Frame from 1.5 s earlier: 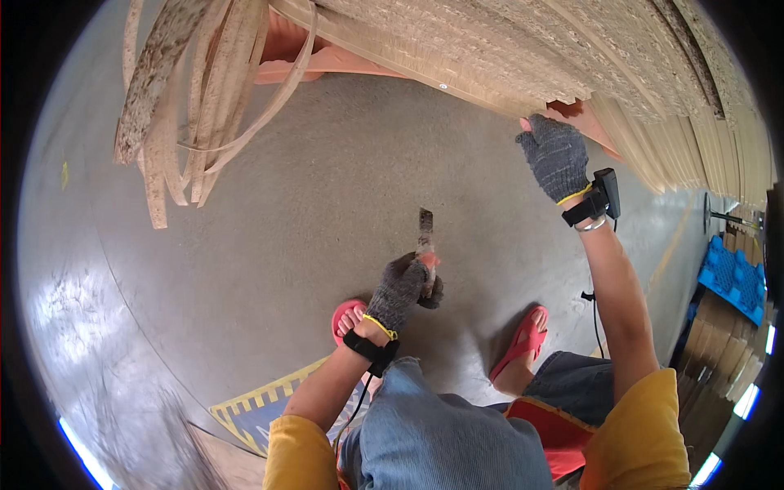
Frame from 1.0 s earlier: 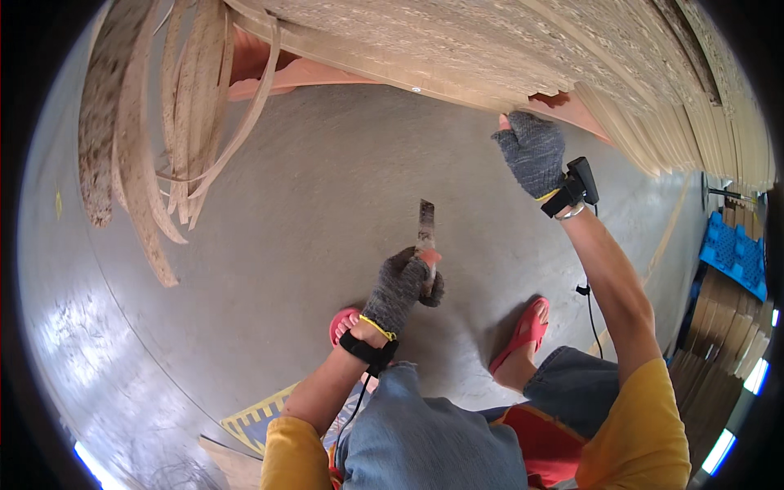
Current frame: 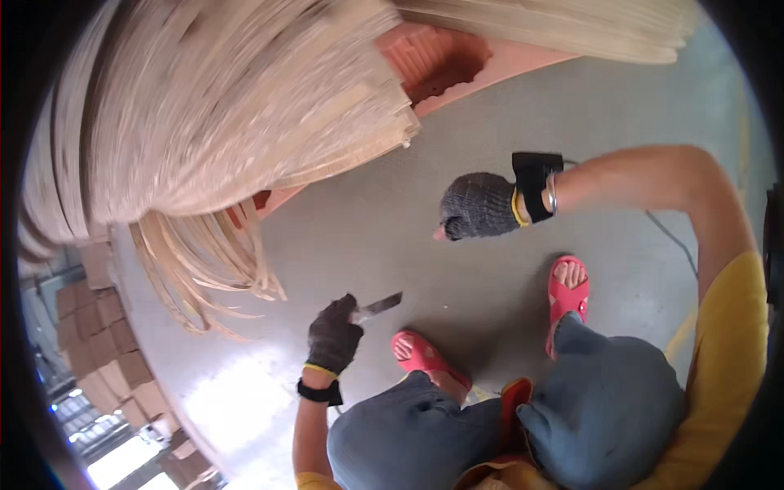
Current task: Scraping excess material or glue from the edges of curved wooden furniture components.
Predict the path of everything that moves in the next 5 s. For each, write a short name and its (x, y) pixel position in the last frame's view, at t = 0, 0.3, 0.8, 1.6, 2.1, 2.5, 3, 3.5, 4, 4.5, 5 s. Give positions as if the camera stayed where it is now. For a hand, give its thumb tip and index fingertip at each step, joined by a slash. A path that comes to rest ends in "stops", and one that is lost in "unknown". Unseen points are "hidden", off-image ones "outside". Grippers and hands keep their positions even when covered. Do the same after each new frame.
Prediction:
flat metal scraper blade: (372, 309) (337, 287) (460, 170) (426, 118) (412, 122) (413, 154) (426, 118) stops
left hand: (365, 322)/(362, 296) (312, 300)/(319, 272) (451, 199)/(446, 197) (498, 229)/(495, 229) stops
right hand: (451, 233)/(463, 219) (446, 206)/(435, 204) (469, 165)/(449, 174) (443, 130)/(433, 121) (432, 137)/(427, 135) (422, 172)/(415, 161) (436, 136)/(431, 120) (436, 130)/(430, 120) (433, 133)/(427, 124) stops

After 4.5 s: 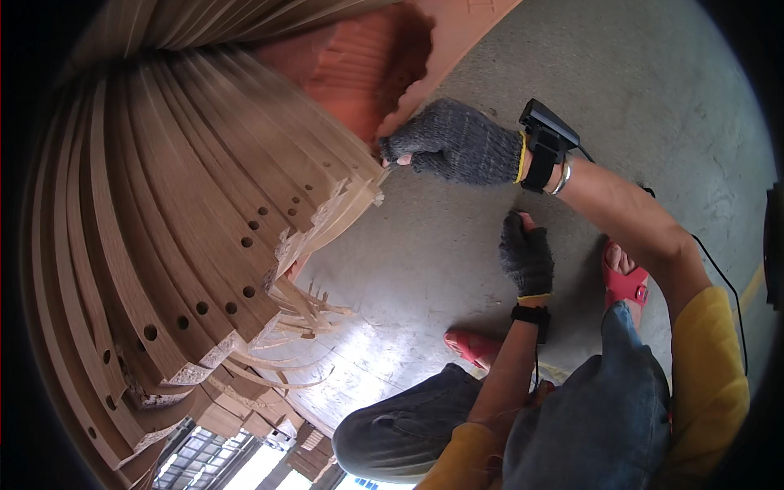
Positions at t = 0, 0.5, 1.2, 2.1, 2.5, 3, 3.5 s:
flat metal scraper blade: (382, 149) (384, 149) (372, 158) (408, 225) (395, 151) (389, 153) (384, 154)
thin wood-coloured edge banding strip: hidden hidden hidden (329, 231) (338, 300) (359, 294) (359, 294)
left hand: (528, 216)/(527, 220) (528, 216)/(527, 220) (527, 214)/(526, 218) (371, 227)/(372, 219) (396, 317)/(394, 316) (460, 275)/(439, 277) (460, 268)/(434, 273)
right hand: (402, 163)/(391, 154) (403, 162)/(389, 152) (406, 162)/(382, 153) (435, 235)/(409, 218) (417, 162)/(409, 154) (408, 162)/(396, 154) (406, 164)/(391, 155)

